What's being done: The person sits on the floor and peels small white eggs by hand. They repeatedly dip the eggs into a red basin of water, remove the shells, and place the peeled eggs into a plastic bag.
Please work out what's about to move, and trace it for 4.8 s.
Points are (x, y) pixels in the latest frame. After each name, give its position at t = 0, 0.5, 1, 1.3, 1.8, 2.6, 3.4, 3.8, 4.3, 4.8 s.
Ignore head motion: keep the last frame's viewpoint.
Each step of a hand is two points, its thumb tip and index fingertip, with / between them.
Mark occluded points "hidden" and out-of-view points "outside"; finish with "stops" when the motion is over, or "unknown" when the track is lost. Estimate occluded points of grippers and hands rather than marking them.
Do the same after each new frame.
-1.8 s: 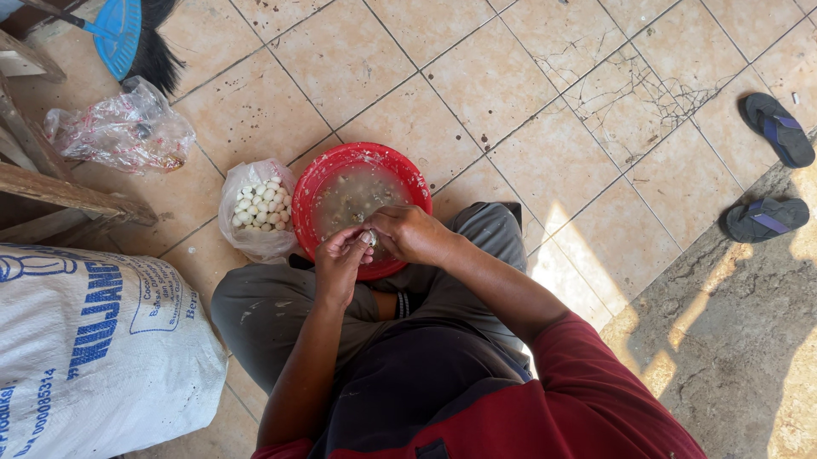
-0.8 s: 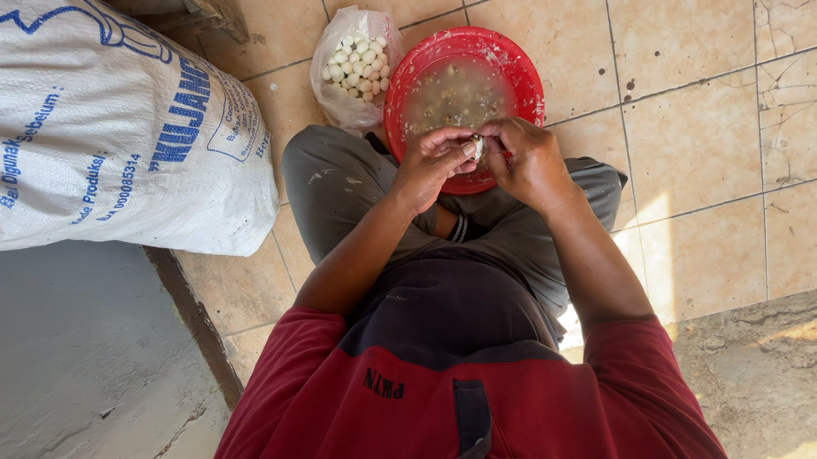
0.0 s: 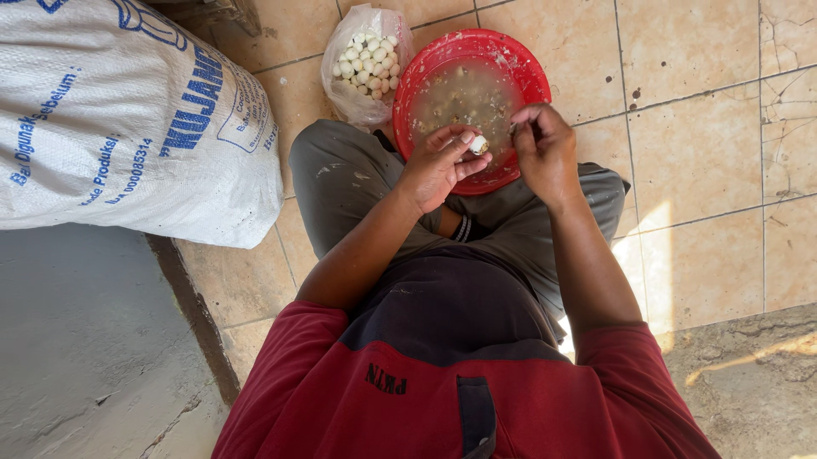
left hand: (467, 135)/(476, 135) (470, 144)/(468, 140) (465, 141)/(476, 134) (460, 139)/(472, 130) (465, 148)/(471, 133) (462, 135)/(466, 132) (469, 139)/(468, 139) (469, 145)/(478, 140) (473, 148)/(476, 141) (476, 151)/(479, 144)
right hand: (518, 125)/(513, 120) (490, 144)/(491, 137) (501, 138)/(502, 133) (509, 133)/(502, 132) (495, 142)/(495, 136) (482, 152)/(491, 140) (481, 150)/(483, 138) (500, 136)/(500, 132) (492, 151)/(490, 140) (494, 151)/(495, 139)

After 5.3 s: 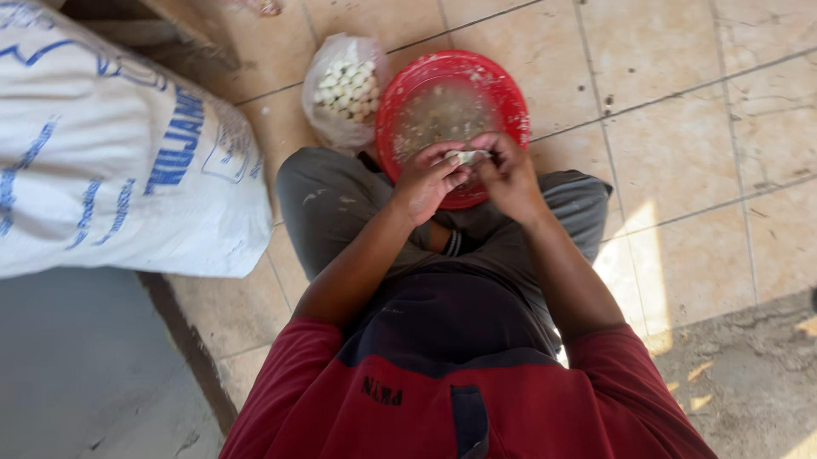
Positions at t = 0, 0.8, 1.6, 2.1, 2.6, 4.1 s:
small quail egg: (460, 157) (348, 100) hidden hidden hidden hidden
left hand: (453, 158)/(460, 146) (340, 81)/(345, 82) (431, 160)/(443, 142) (438, 134)/(440, 130) (438, 126)/(435, 122) (415, 89)/(403, 66)
right hand: (477, 154)/(474, 143) (449, 115)/(446, 105) (466, 162)/(469, 148) (434, 196)/(432, 187) (452, 189)/(452, 176) (433, 186)/(422, 173)

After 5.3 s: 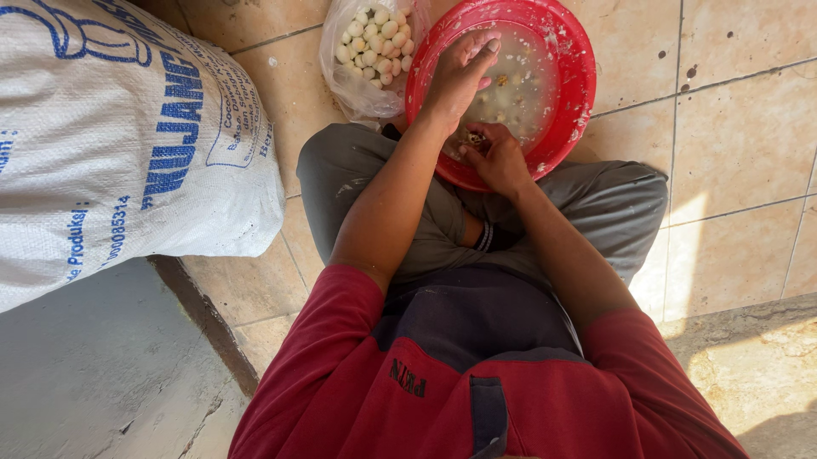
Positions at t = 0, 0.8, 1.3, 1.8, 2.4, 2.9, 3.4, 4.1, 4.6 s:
small quail egg: (475, 138) (537, 82) (542, 82) (541, 80) (543, 87) (543, 85) (538, 86) (539, 83) (538, 92)
left hand: (493, 43)/(496, 33) (534, 87)/(541, 67) (538, 97)/(541, 72) (528, 84)/(548, 67) (535, 101)/(545, 76) (534, 96)/(547, 71) (522, 88)/(539, 72) (527, 90)/(544, 64) (528, 99)/(538, 82)
right hand: (468, 145)/(471, 126) (551, 88)/(552, 70) (560, 83)/(569, 73) (565, 83)/(570, 72) (561, 95)/(566, 83) (562, 89)/(566, 85) (553, 91)/(555, 80) (561, 83)/(567, 75) (552, 92)/(551, 84)

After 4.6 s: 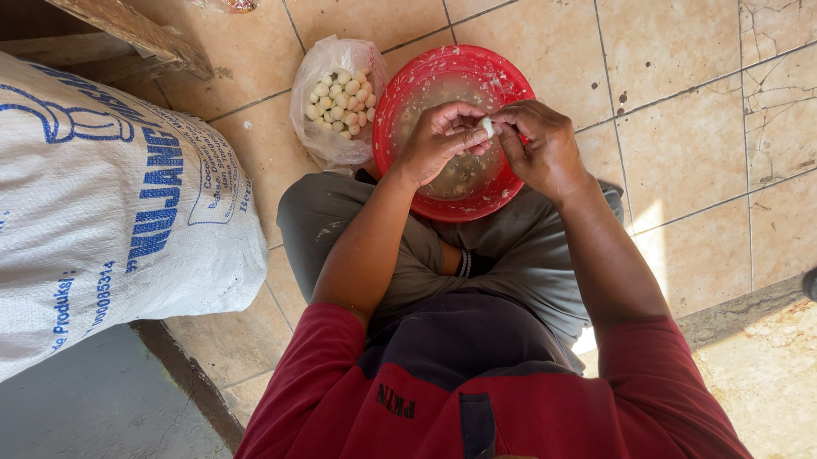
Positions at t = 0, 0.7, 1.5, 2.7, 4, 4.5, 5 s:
left hand: (480, 133)/(487, 118) (478, 132)/(487, 115) (473, 130)/(481, 97) (482, 132)/(487, 104) (475, 122)/(486, 116) (481, 133)/(480, 117) (474, 120)/(486, 107)
right hand: (497, 126)/(495, 119) (501, 129)/(502, 118) (525, 117)/(511, 109) (498, 126)/(497, 117) (519, 109)/(515, 106) (500, 125)/(501, 120) (506, 125)/(508, 116)

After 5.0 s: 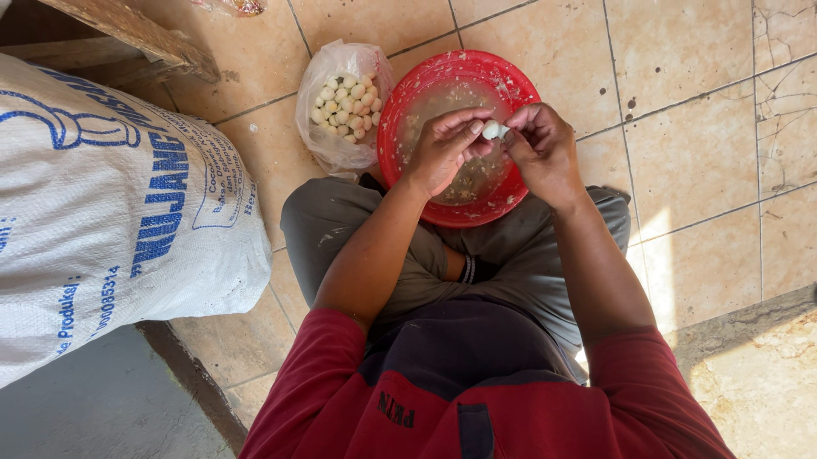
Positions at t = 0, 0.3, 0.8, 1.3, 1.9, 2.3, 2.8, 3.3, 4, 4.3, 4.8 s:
small quail egg: (492, 129) (482, 130) (483, 130) (482, 127) (484, 124) (487, 127) (488, 134) (483, 137) (476, 132) (359, 97) hidden
left hand: (476, 127)/(488, 114) (474, 124)/(485, 116) (478, 124)/(474, 121) (484, 131)/(477, 121) (471, 122)/(485, 106) (476, 129)/(486, 116) (479, 131)/(494, 123) (488, 145)/(488, 120) (475, 141)/(482, 123) (368, 94)/(358, 78) (427, 90)/(421, 73)
right hand: (508, 132)/(510, 123) (520, 120)/(511, 119) (490, 132)/(490, 126) (495, 124)/(496, 118) (528, 120)/(516, 118) (500, 126)/(497, 117) (507, 126)/(506, 120) (495, 139)/(493, 129) (514, 119)/(510, 117) (474, 179)/(464, 174) (466, 136)/(462, 120)

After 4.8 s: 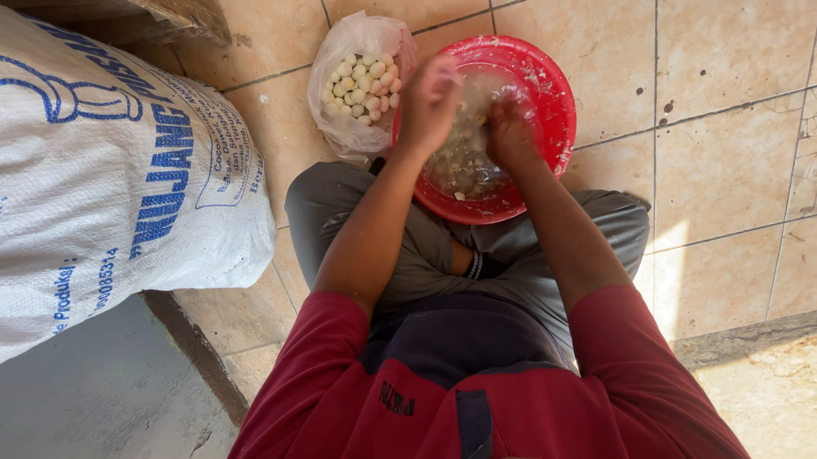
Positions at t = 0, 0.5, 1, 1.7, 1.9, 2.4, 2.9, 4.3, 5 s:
small quail egg: hidden hidden hidden hidden hidden hidden hidden (514, 190) (511, 206)
left hand: (458, 76)/(453, 55) (462, 143)/(477, 109) (492, 130)/(504, 112) (456, 78)/(471, 56) (490, 128)/(487, 82) (472, 144)/(476, 117) (454, 138)/(458, 134) (500, 194)/(511, 168) (504, 205)/(506, 184)
right hand: (490, 124)/(488, 107) (508, 159)/(513, 146) (459, 211)/(457, 198) (452, 203)/(446, 185) (460, 193)/(459, 177) (461, 208)/(456, 198) (442, 214)/(439, 206) (532, 196)/(537, 191) (526, 215)/(529, 210)

